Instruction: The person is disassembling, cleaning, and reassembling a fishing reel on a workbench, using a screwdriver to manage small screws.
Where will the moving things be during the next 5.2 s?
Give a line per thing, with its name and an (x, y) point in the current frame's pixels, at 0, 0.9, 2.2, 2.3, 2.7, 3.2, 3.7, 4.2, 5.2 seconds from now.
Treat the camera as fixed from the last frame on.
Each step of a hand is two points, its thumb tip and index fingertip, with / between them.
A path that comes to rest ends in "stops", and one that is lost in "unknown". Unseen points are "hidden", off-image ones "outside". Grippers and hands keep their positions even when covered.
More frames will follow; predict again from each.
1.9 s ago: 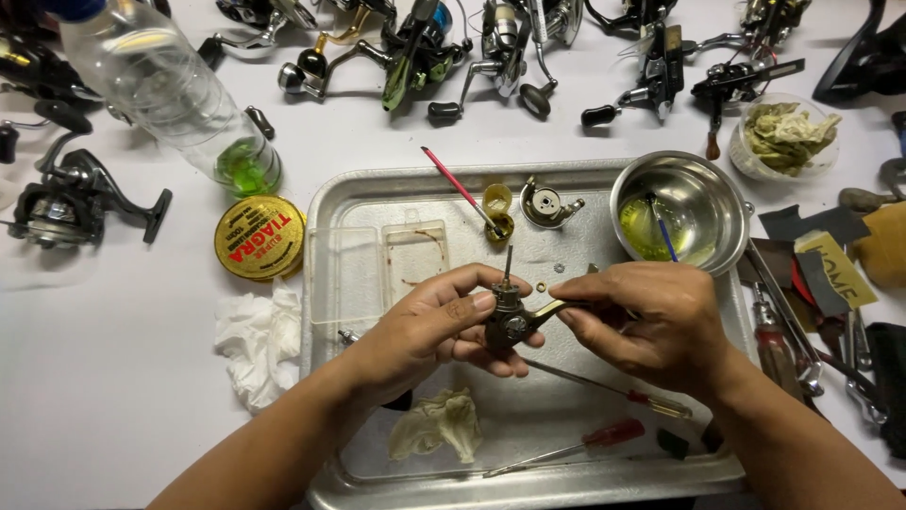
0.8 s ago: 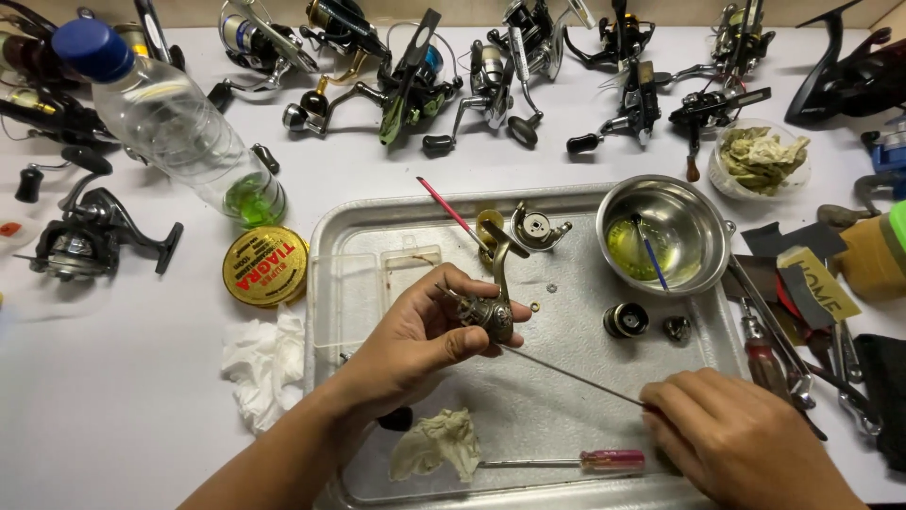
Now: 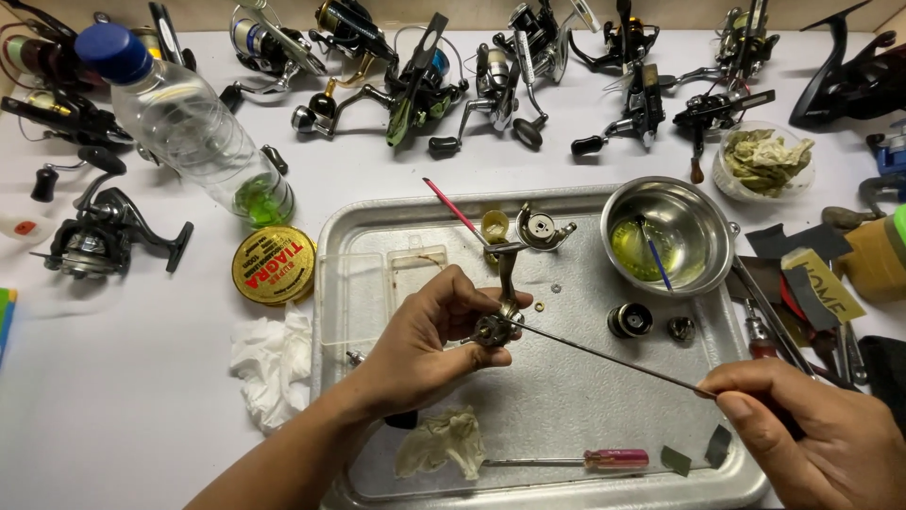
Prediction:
long screwdriver with clear yellowish handle: (657, 374) (648, 375) (647, 348) (643, 345) (638, 339) (636, 338) (636, 341) (636, 343) (636, 349)
right hand: (733, 394)/(704, 388) (722, 391)/(698, 400) (686, 369)/(695, 358) (676, 369)/(702, 354) (668, 358)/(703, 356) (652, 340)/(660, 336) (643, 343)/(644, 340) (627, 347)/(625, 339) (626, 349)/(639, 349)

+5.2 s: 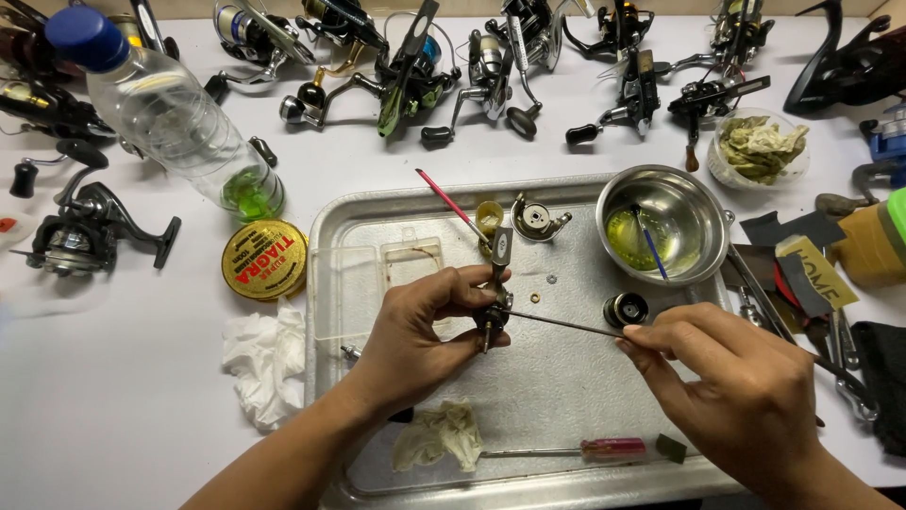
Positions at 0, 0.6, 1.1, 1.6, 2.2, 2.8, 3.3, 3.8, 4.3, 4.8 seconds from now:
left hand: (505, 339)/(486, 314) (510, 343)/(493, 310) (507, 340)/(492, 311) (509, 345)/(496, 312) (506, 336)/(496, 300) (509, 344)/(495, 311) (510, 344)/(496, 311) (507, 338)/(502, 291) (504, 334)/(496, 310) (506, 342)/(491, 312)
right hand: (623, 338)/(636, 338) (619, 341)/(630, 339) (614, 342)/(627, 337) (616, 338)/(623, 331) (623, 332)/(620, 325) (613, 334)/(610, 326) (605, 335)/(600, 325) (607, 331)/(613, 333) (597, 338)/(600, 340) (608, 343)/(611, 337)

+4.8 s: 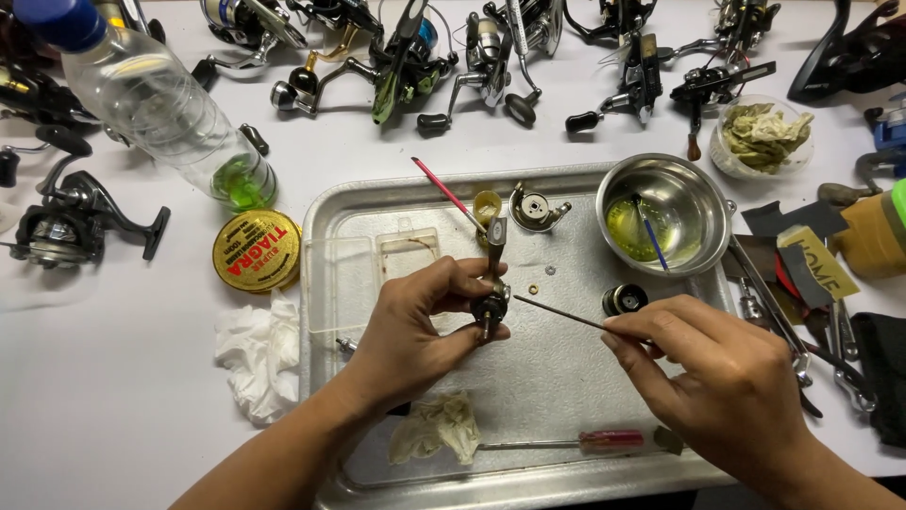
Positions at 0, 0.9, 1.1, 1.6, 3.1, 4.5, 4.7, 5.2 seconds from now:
long screwdriver with clear yellowish handle: (628, 336) (623, 341) (623, 339) (622, 332) (673, 359) (632, 364) stops
left hand: (504, 334)/(488, 304) (509, 342)/(491, 309) (507, 343)/(491, 310) (510, 340)/(502, 296) (498, 329)/(493, 256) (505, 344)/(504, 265) (504, 346)/(506, 269) (504, 346)/(510, 274)
right hand: (607, 336)/(611, 329) (595, 335)/(596, 335) (594, 337)/(593, 334) (590, 332)/(602, 327) (656, 306)/(634, 308) (657, 390)/(605, 347) (650, 385)/(598, 347) (653, 382)/(601, 348)

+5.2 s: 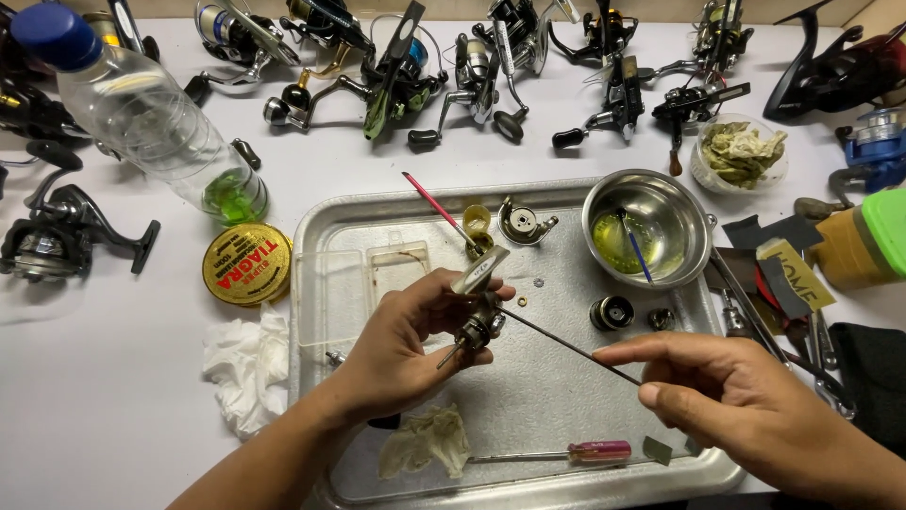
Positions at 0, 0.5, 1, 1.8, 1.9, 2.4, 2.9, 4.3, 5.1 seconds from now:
bronze fishing reel body: (481, 313) (484, 316) (477, 308) (476, 310) (475, 311) (477, 303) (481, 310) (476, 306) (467, 297)
long screwdriver with clear yellowish handle: (619, 373) (613, 359) (614, 342) (570, 388) stops
screwdriver with pink-red handle: (551, 455) (551, 455) (551, 455) (551, 455) (547, 455) (587, 387) (601, 336) (582, 302) (569, 273)
left hand: (494, 357)/(499, 285) (493, 356)/(498, 310) (494, 347)/(494, 279) (484, 366)/(487, 280) (481, 366)/(485, 282) (484, 348)/(486, 273) (493, 357)/(497, 287) (493, 351)/(485, 290) (489, 340)/(473, 282)
right hand: (641, 392)/(590, 358) (633, 383)/(597, 357) (642, 369)/(636, 358) (585, 407)/(599, 397) (577, 446)/(592, 429) (657, 407)/(632, 400) (644, 352)/(625, 354) (605, 314)/(615, 309) (575, 285)/(605, 277)

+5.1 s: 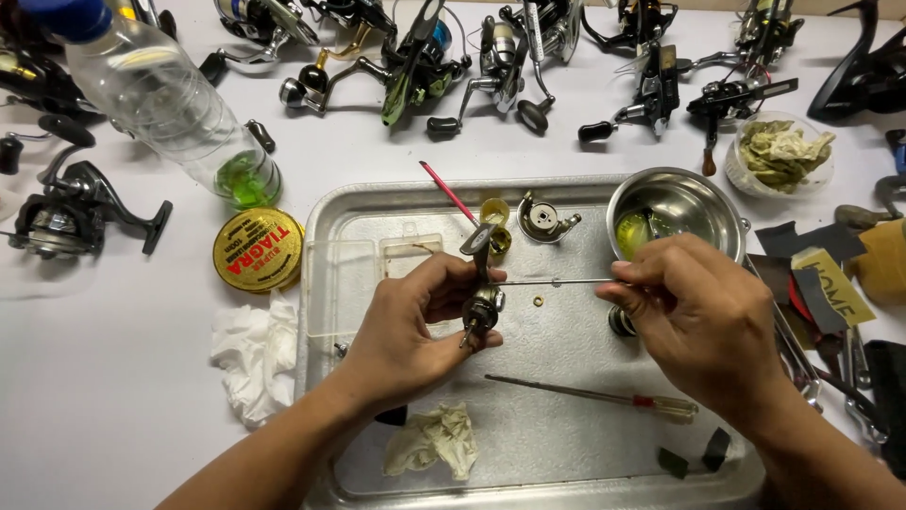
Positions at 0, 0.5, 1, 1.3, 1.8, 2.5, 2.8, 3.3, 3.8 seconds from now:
screwdriver with pink-red handle: (595, 280) (600, 299) (596, 302) (599, 303) stops
right hand: (598, 291)/(631, 286) (612, 313)/(625, 296) (601, 329)/(633, 309) (609, 311)/(641, 318) (618, 316)/(630, 300) (611, 331)/(633, 293) (619, 309)/(651, 324) (627, 316)/(636, 301) (624, 318)/(640, 302)

